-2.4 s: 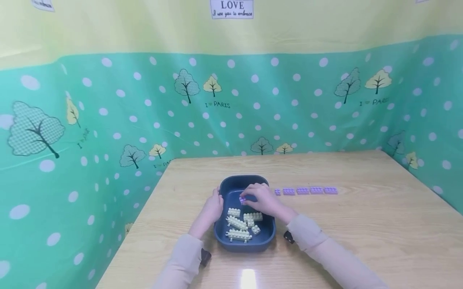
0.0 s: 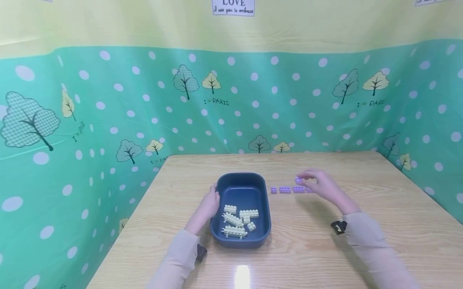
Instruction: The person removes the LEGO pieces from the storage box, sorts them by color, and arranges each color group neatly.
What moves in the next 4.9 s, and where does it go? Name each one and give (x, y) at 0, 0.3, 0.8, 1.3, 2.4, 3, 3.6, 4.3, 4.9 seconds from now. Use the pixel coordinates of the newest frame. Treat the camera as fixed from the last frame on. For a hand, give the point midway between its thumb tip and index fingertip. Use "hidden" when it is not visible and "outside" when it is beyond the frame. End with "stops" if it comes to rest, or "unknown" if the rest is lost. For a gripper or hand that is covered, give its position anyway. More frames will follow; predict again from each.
small purple LEGO brick: (299, 181) (306, 181) (322, 181) (330, 184) (337, 187) stops
right hand: (297, 181) (305, 181) (321, 180) (330, 183) (335, 188) (337, 191) (336, 192) (334, 186) (316, 181)

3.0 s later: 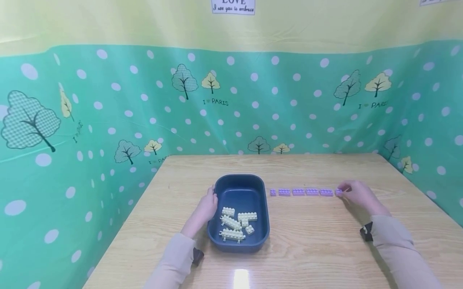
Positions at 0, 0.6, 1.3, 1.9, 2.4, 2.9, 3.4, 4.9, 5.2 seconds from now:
right hand: (337, 194) (336, 194) (334, 189) (316, 184) (282, 183) (248, 194) (234, 202) (230, 212) (231, 214)

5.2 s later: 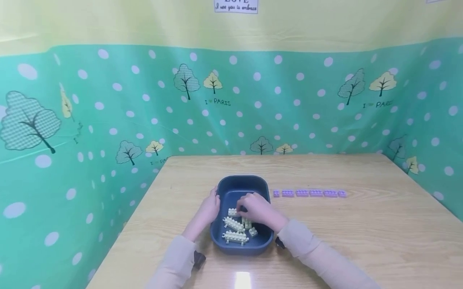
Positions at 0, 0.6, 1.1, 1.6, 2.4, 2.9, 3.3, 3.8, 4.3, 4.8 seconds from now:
short cream LEGO brick: (234, 212) (236, 213) (236, 211) (234, 201) (254, 187) (269, 186) (278, 188) (285, 195) (282, 201) (282, 202)
right hand: (234, 216) (235, 212) (235, 212) (232, 203) (254, 188) (269, 188) (279, 189) (285, 197) (282, 201) (282, 203)

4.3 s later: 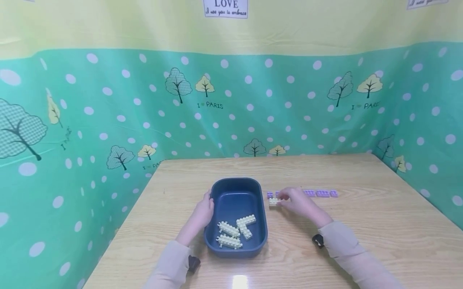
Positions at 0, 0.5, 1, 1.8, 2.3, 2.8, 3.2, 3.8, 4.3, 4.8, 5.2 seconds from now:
right hand: (275, 202) (276, 204) (275, 206) (273, 196) (257, 196) (240, 204) (231, 214) (226, 223) (225, 228) (227, 233) (228, 231)

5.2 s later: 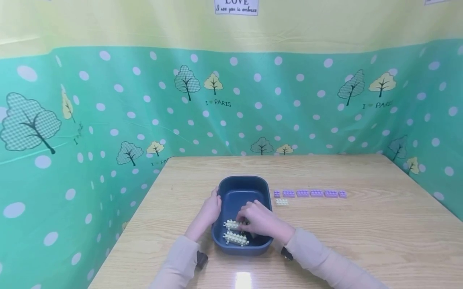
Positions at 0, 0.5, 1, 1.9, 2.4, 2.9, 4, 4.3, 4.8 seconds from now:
long cream LEGO piece with pegs: (234, 226) (234, 225) (232, 223) (235, 212) (247, 207) (263, 200) (297, 197) (300, 199) (301, 201)
right hand: (234, 229) (236, 229) (234, 225) (237, 212) (251, 207) (269, 199) (304, 199) (306, 200) (308, 202)

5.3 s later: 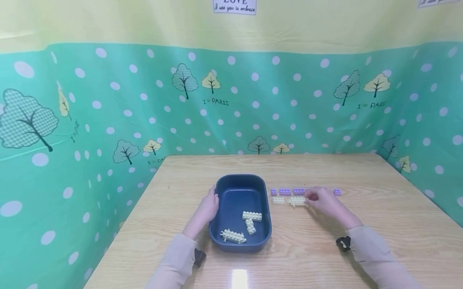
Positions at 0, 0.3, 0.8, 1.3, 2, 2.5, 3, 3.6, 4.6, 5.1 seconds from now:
right hand: (304, 201) (303, 202) (301, 203) (301, 200) (290, 196) (266, 198) (247, 205) (231, 224) (231, 235) (230, 226)

